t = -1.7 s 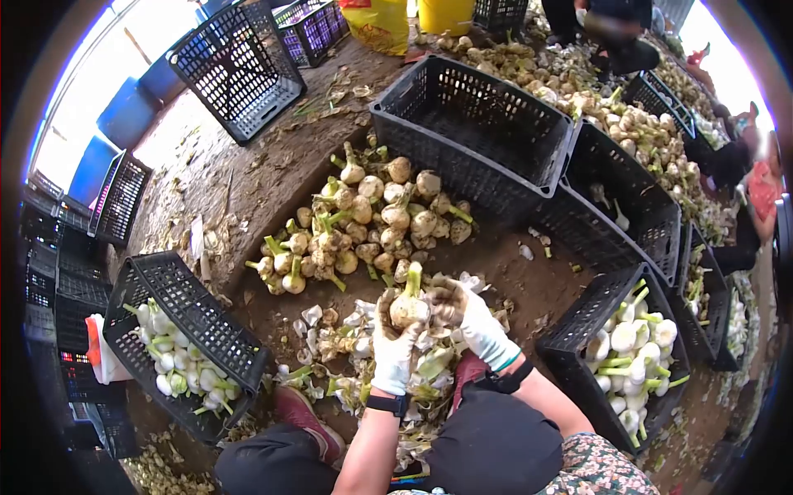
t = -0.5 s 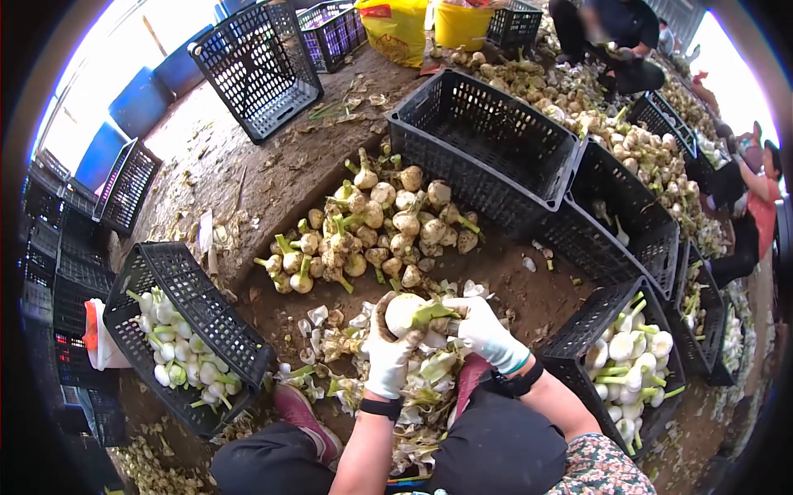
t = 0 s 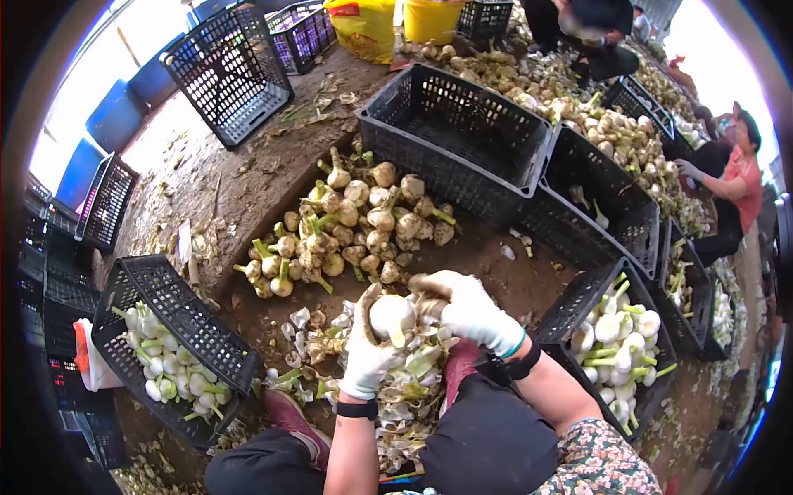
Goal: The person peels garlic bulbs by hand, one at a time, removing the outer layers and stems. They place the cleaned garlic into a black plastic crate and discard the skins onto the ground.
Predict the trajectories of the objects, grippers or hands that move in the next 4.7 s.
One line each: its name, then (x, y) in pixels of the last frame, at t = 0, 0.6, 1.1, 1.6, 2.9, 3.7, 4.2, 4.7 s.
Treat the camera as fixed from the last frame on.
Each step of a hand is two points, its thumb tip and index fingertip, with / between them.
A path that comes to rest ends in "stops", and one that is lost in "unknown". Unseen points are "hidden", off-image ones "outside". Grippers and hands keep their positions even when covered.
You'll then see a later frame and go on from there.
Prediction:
garlic bulb with green stem: (408, 226) (408, 226) (408, 226) (408, 226) (395, 305) (396, 315) (400, 323) (388, 312)
left hand: (414, 335)/(378, 287) (382, 312)/(366, 300) (350, 315)/(372, 292) (365, 303)/(367, 290) (399, 315)/(377, 290) (404, 330)/(384, 289) (413, 333)/(397, 298) (371, 308)/(374, 301)
right hand: (425, 310)/(423, 282) (414, 326)/(410, 318) (452, 305)/(432, 299) (458, 261)/(454, 253) (419, 306)/(416, 290) (451, 287)/(446, 281) (418, 325)/(417, 314) (429, 298)/(434, 291)

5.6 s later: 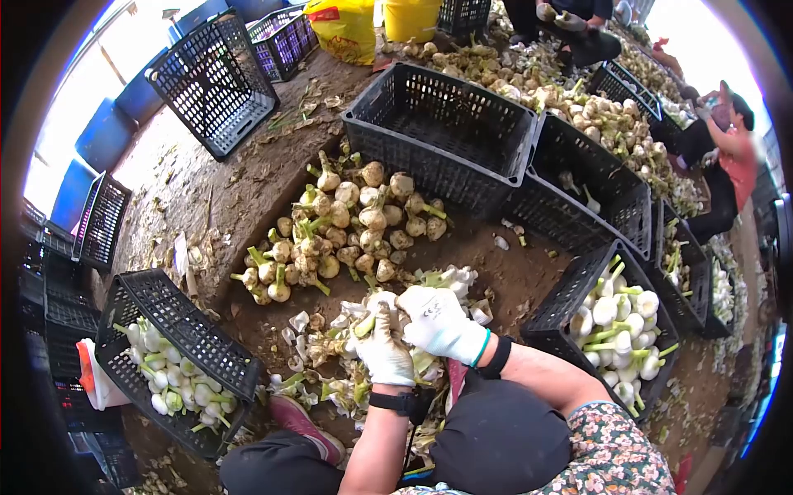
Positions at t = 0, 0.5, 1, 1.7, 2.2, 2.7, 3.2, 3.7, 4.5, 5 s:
garlic bulb with green stem: (382, 309) (385, 305) (396, 303) (390, 309) (390, 310) (369, 305) hidden hidden hidden hidden
garlic bulb with green stem: (435, 228) (435, 228) (435, 228) (435, 228) (435, 228) (435, 228) (435, 228) (428, 280) (394, 307) (386, 303)
left hand: (382, 307)/(375, 302) (358, 309)/(357, 293) (375, 306)/(373, 295) (372, 303)/(377, 291) (361, 313)/(362, 292) (344, 302)/(353, 282) (374, 306)/(365, 295) (414, 309)/(396, 292) (413, 322)/(384, 291) (393, 309)/(382, 290)
right hand: (405, 323)/(400, 305) (438, 288)/(440, 281) (417, 293)/(422, 288) (408, 308)/(404, 291) (422, 310)/(418, 288) (447, 292)/(449, 280) (450, 251)/(454, 241) (442, 276)/(437, 268) (409, 305)/(400, 288) (417, 303)/(411, 289)

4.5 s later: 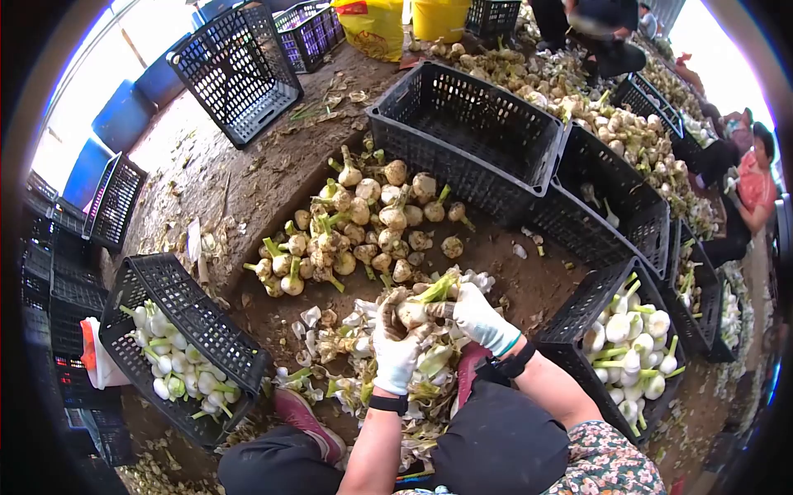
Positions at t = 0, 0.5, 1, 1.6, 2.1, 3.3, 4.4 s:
garlic bulb with green stem: (411, 311) (403, 306) (408, 318) (402, 313) (390, 321) hidden hidden
small garlic bulb with stem: (452, 246) (452, 246) (452, 246) (452, 246) (452, 246) (405, 307) (403, 312)
left hand: (430, 327)/(402, 293) (411, 314)/(400, 292) (428, 335)/(396, 288) (411, 317)/(393, 302) (353, 318)/(370, 291) (422, 319)/(399, 295) (415, 323)/(398, 293)
right hand: (427, 310)/(419, 292) (435, 308)/(430, 293) (445, 308)/(445, 283) (426, 320)/(427, 305) (464, 299)/(469, 287) (412, 298)/(410, 290) (431, 308)/(424, 302)

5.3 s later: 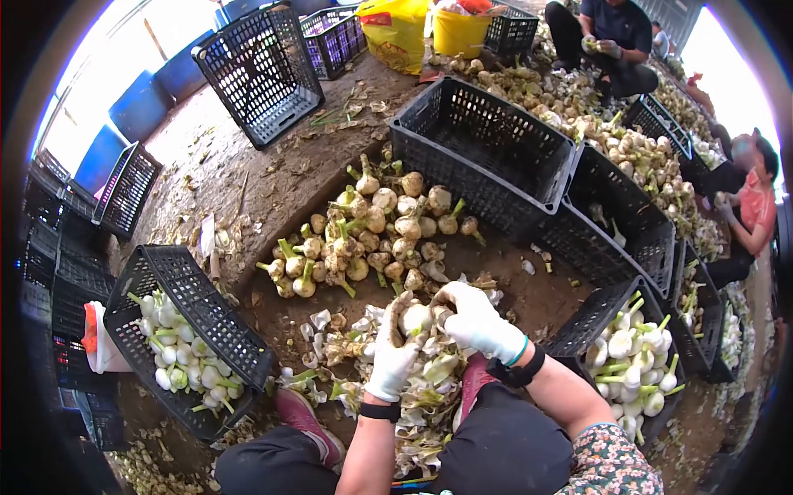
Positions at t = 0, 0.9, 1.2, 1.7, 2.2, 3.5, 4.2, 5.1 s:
small garlic bulb with stem: (416, 318) (345, 315) (156, 328) hidden hidden hidden hidden hidden
garlic bulb with green stem: (468, 226) (468, 226) (437, 260) (378, 321) (378, 319) (371, 331) (374, 332) (378, 345)
left hand: (428, 332)/(411, 297) (321, 314)/(330, 298) (175, 358)/(190, 321) (363, 316)/(386, 306) (401, 326)/(371, 304) (388, 342)/(365, 318) (366, 335)/(367, 314) (402, 355)/(371, 317)
right hand: (443, 315)/(439, 305) (462, 285)/(461, 272) (463, 230)/(464, 217) (395, 339)/(389, 332) (382, 307)/(377, 297) (394, 326)/(379, 315) (400, 332)/(391, 314) (397, 341)/(390, 325)

